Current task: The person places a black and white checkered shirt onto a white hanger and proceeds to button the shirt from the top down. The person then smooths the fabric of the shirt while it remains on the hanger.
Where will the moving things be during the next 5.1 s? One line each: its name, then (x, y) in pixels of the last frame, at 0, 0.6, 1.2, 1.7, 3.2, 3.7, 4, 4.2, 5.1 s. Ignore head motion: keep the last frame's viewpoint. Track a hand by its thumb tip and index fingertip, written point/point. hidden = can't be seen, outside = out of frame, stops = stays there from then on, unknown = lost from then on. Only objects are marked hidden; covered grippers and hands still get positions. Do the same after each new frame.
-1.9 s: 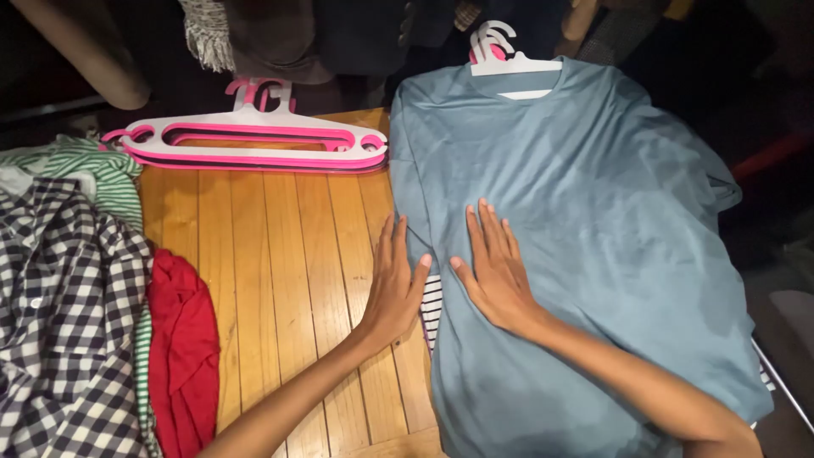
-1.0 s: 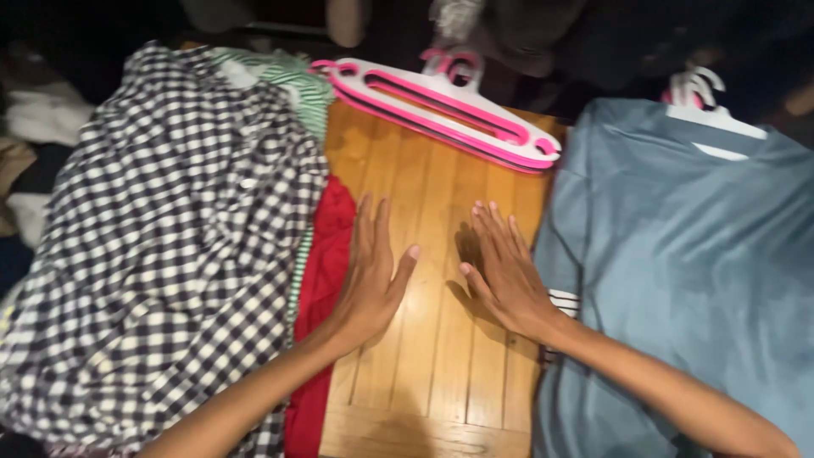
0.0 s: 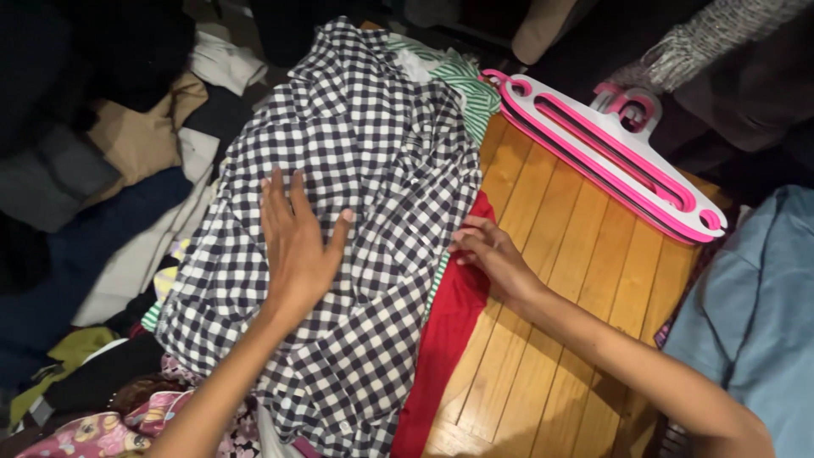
black and white checkered shirt: (333, 235) (345, 229) (333, 236) (338, 246) (587, 355) (596, 370) (595, 359) (586, 355) (639, 352)
left hand: (351, 216)/(299, 177) (255, 169)/(229, 169) (194, 166)/(200, 169) (262, 245)/(263, 233) (580, 389)/(547, 346) (493, 384)/(460, 402) (515, 273)/(514, 243) (516, 219)/(491, 173) (500, 141)/(526, 138)
right hand: (460, 239)/(461, 220) (460, 204)/(462, 183) (429, 244)/(430, 240) (409, 276)/(424, 251) (728, 397)/(718, 392) (783, 345)/(800, 390) (707, 262)/(697, 262) (676, 256)/(661, 246) (777, 261)/(765, 245)

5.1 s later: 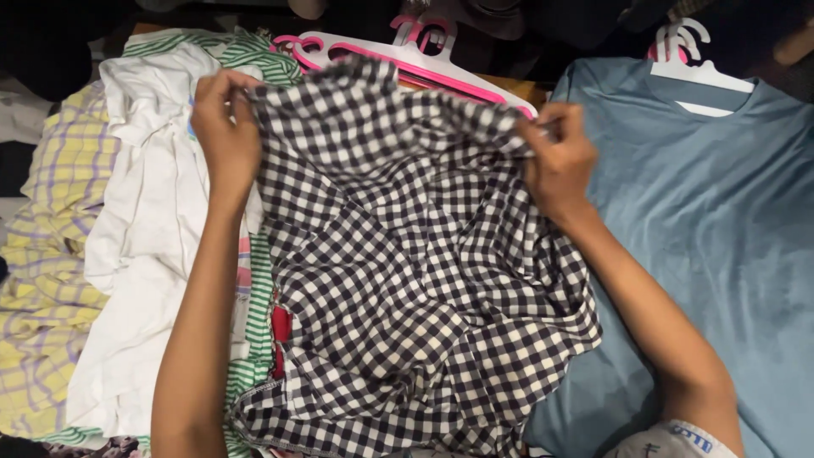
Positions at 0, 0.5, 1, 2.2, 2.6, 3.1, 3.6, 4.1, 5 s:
black and white checkered shirt: (417, 261) (421, 276) (423, 277) (426, 261) (427, 258) (427, 253) (424, 250) (421, 245) (417, 243)
white plastic hanger: (420, 64) (420, 64) (420, 64) (420, 64) (419, 60) (454, 83) (471, 121) (447, 111) (417, 106)
left hand: (235, 103)/(256, 92) (423, 165)/(409, 186) (372, 231)/(379, 215) (386, 194)/(359, 156) (379, 190)/(344, 156) (313, 159)/(330, 145) (286, 144)/(309, 121) (295, 154)/(310, 100) (354, 182)/(372, 127)
right hand: (534, 134)/(517, 122) (475, 198)/(475, 174) (498, 159)/(497, 153) (474, 93)/(474, 65) (487, 90)/(481, 73) (506, 88)/(503, 70) (518, 111)/(514, 96) (495, 112)/(489, 94) (458, 113)/(458, 91)

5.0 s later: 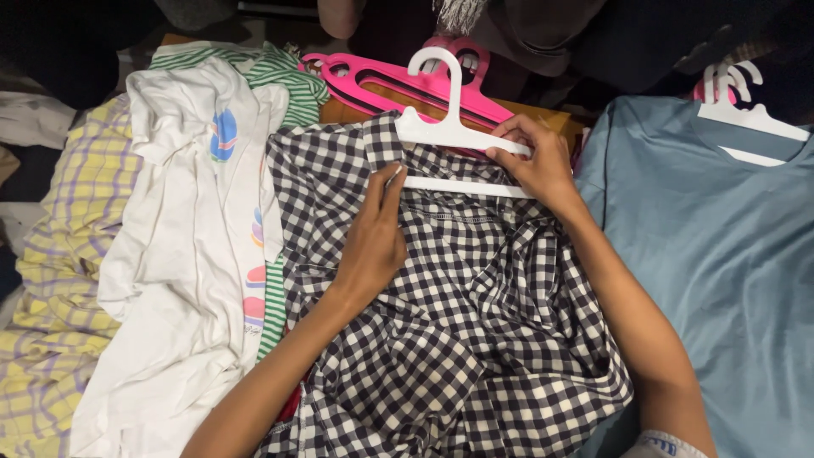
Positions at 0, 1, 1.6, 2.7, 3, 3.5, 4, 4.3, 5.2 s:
black and white checkered shirt: (445, 300) (448, 302) (443, 307) (449, 301) (448, 298) (445, 294) (442, 287) (439, 284) (435, 288)
white plastic hanger: (448, 140) (439, 133) (434, 150) (435, 159) (428, 154) (423, 147) (422, 143) (413, 128) (419, 148)
left hand: (381, 227)/(404, 173) (326, 154)/(315, 156) (326, 163)/(315, 158) (320, 161)/(313, 151) (316, 158)/(309, 150) (311, 153)/(306, 145) (314, 153)/(308, 143) (301, 150)/(292, 140) (300, 152)/(288, 146)
right hand: (492, 153)/(494, 130) (561, 92)/(545, 95) (488, 196)/(502, 185) (549, 132)/(565, 112) (585, 148)/(564, 107) (582, 116)/(578, 118) (569, 132)/(553, 119) (519, 227)/(492, 223) (559, 132)/(546, 162)

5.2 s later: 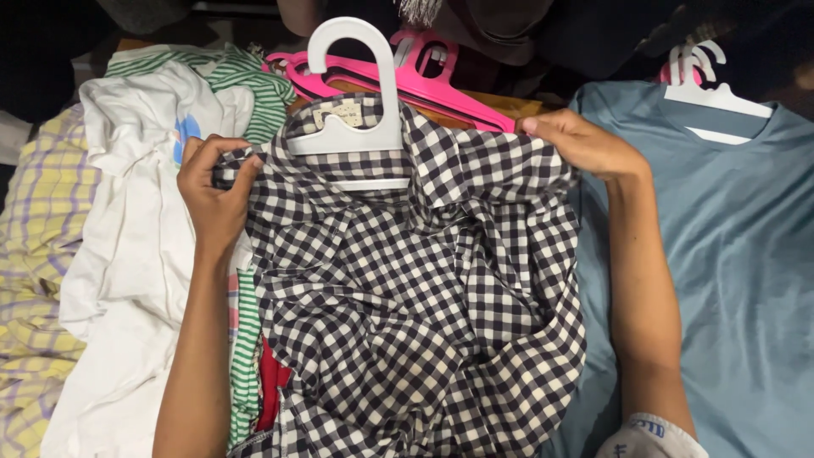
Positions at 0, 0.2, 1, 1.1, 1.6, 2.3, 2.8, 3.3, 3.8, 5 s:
black and white checkered shirt: (410, 282) (413, 281) (418, 278) (418, 278) (421, 277) (412, 279) (414, 286) (409, 276) (401, 308) (403, 381)
white plastic hanger: (384, 142) (387, 140) (394, 131) (394, 130) (394, 133) (421, 111) (390, 127) (357, 103) (357, 130) (357, 130)
left hand: (262, 153)/(249, 147) (265, 154)/(253, 149) (275, 148)/(279, 152) (278, 150)/(286, 156) (299, 156)/(297, 150) (198, 176)/(234, 132) (284, 166)/(280, 152) (262, 154)/(259, 126) (360, 249)/(356, 216) outside
right hand: (523, 119)/(513, 149) (544, 98)/(559, 131) (504, 122)/(503, 117) (501, 117)/(500, 112) (498, 113)/(495, 108) (512, 102)/(514, 97) (502, 105)/(496, 105) (524, 130)/(520, 94) (451, 217)/(446, 205) (503, 446)/(498, 441)

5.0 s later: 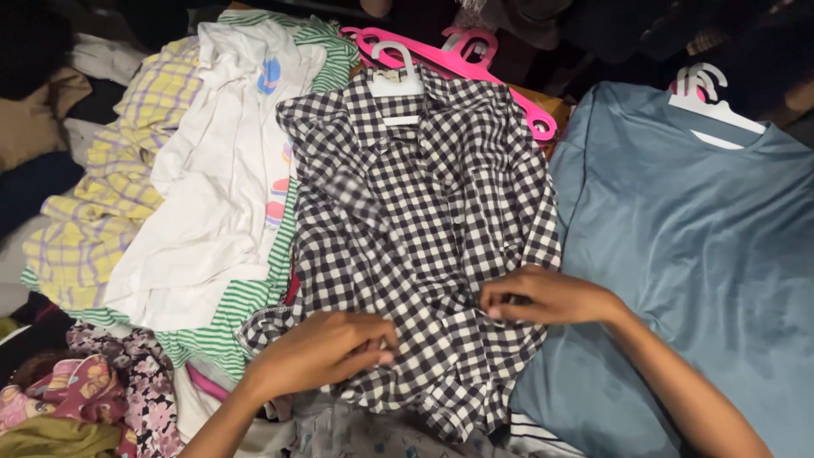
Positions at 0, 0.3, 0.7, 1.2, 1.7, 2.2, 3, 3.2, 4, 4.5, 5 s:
black and white checkered shirt: (417, 248) (419, 245) (416, 246) (416, 249) (415, 253) (419, 238) (414, 211) (415, 221) stops
white plastic hanger: (407, 90) (407, 90) (407, 90) (410, 86) (417, 106) (416, 106) (399, 76) stops
left hand: (392, 358)/(390, 356) (426, 311)/(424, 293) (411, 322)/(406, 331) (415, 412)/(414, 398) (373, 150)/(370, 149) (346, 135)/(339, 124) (415, 169)/(416, 151) (418, 215)/(402, 201) (398, 194)/(386, 167) (393, 202)/(392, 192) (390, 183)/(386, 179)
right hand: (491, 313)/(487, 321) (449, 226)/(432, 226) (383, 165)/(364, 144) (417, 122)/(404, 85) (458, 141)/(452, 133) (454, 122)/(449, 113) (435, 173)/(422, 153) (445, 194)/(427, 164) (447, 154)/(443, 151) (419, 163)/(423, 150) (404, 178)/(402, 168)

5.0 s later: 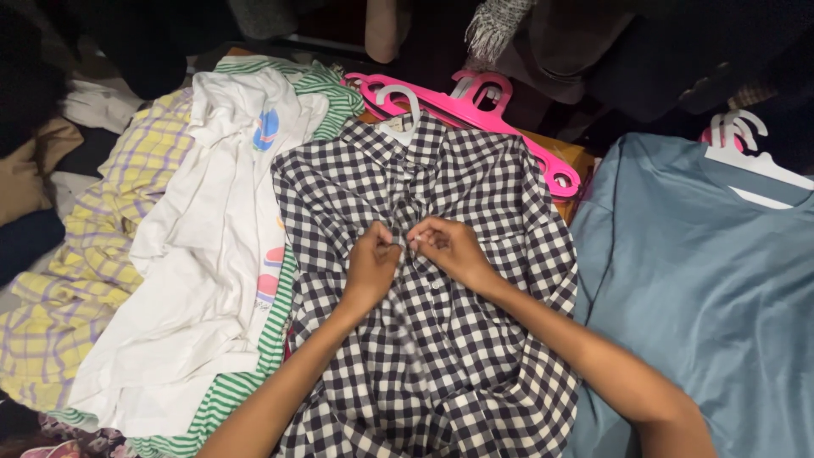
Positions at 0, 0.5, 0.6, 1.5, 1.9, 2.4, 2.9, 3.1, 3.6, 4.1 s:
left hand: (397, 251)/(392, 247) (411, 237)/(409, 239) (413, 239)/(412, 241) (421, 237)/(417, 230) (414, 241)/(417, 234) (418, 244)/(415, 235) (418, 242)/(413, 238) (416, 242)/(414, 241) (412, 235)/(412, 230) (429, 293)/(432, 280)
right hand: (413, 247)/(410, 236) (422, 237)/(410, 230) (420, 235)/(412, 232) (423, 232)/(422, 223) (424, 233)/(422, 226) (422, 238)/(421, 228) (426, 237)/(422, 230) (423, 237)/(419, 230) (427, 234)/(424, 227) (450, 203)/(447, 198)

